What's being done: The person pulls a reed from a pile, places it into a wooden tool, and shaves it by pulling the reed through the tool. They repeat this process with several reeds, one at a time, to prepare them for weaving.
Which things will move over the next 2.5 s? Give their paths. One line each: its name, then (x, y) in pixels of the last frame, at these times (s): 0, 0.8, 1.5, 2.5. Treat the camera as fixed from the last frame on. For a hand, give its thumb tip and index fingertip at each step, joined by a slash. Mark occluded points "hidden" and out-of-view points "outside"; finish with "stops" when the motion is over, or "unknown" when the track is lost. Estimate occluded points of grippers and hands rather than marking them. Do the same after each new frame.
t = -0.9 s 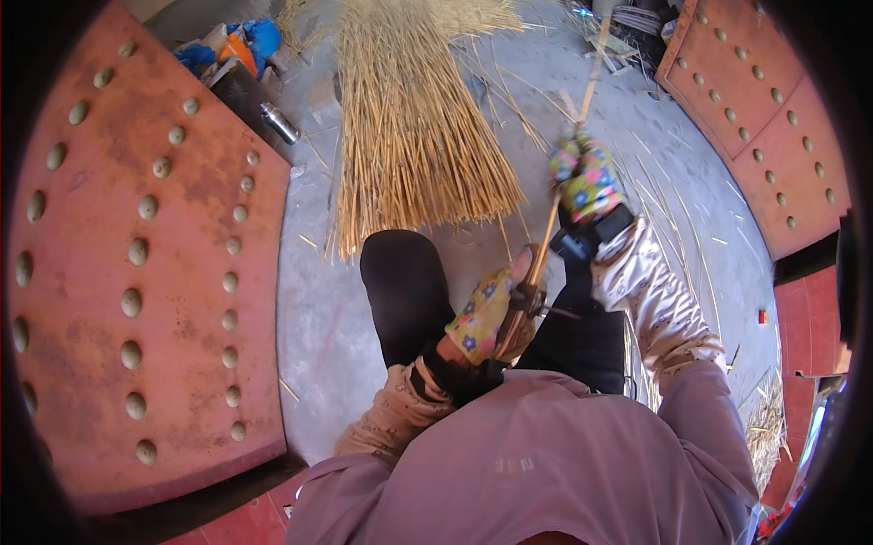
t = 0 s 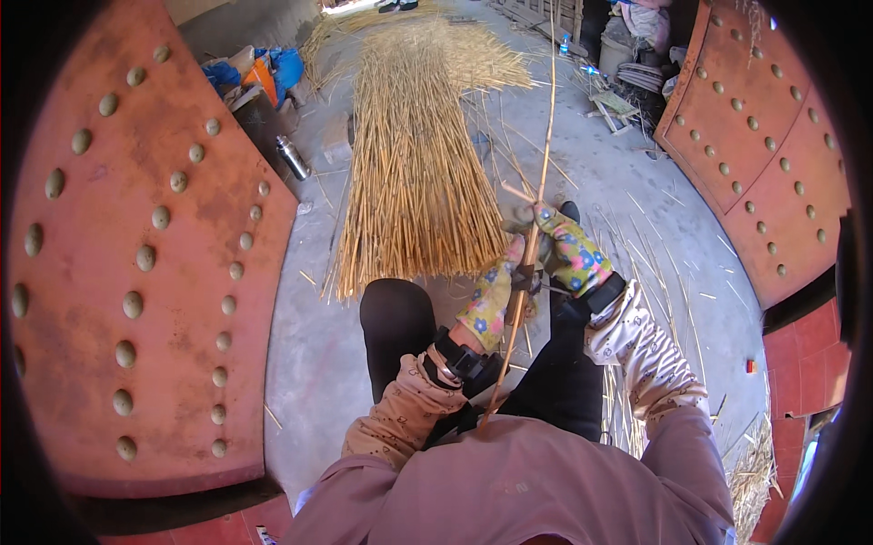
long thin reed: (539, 204) (511, 234) (578, 293) (571, 319)
wooden reed shaving tool: (522, 289) (501, 226) (558, 268) (539, 286)
left hand: (519, 243)/(534, 270) (479, 185)/(484, 191) (534, 233)/(541, 236) (510, 248)/(520, 254)
right hand: (551, 210)/(528, 210) (593, 352)/(589, 351) (581, 316)/(576, 315) (590, 356)/(584, 346)

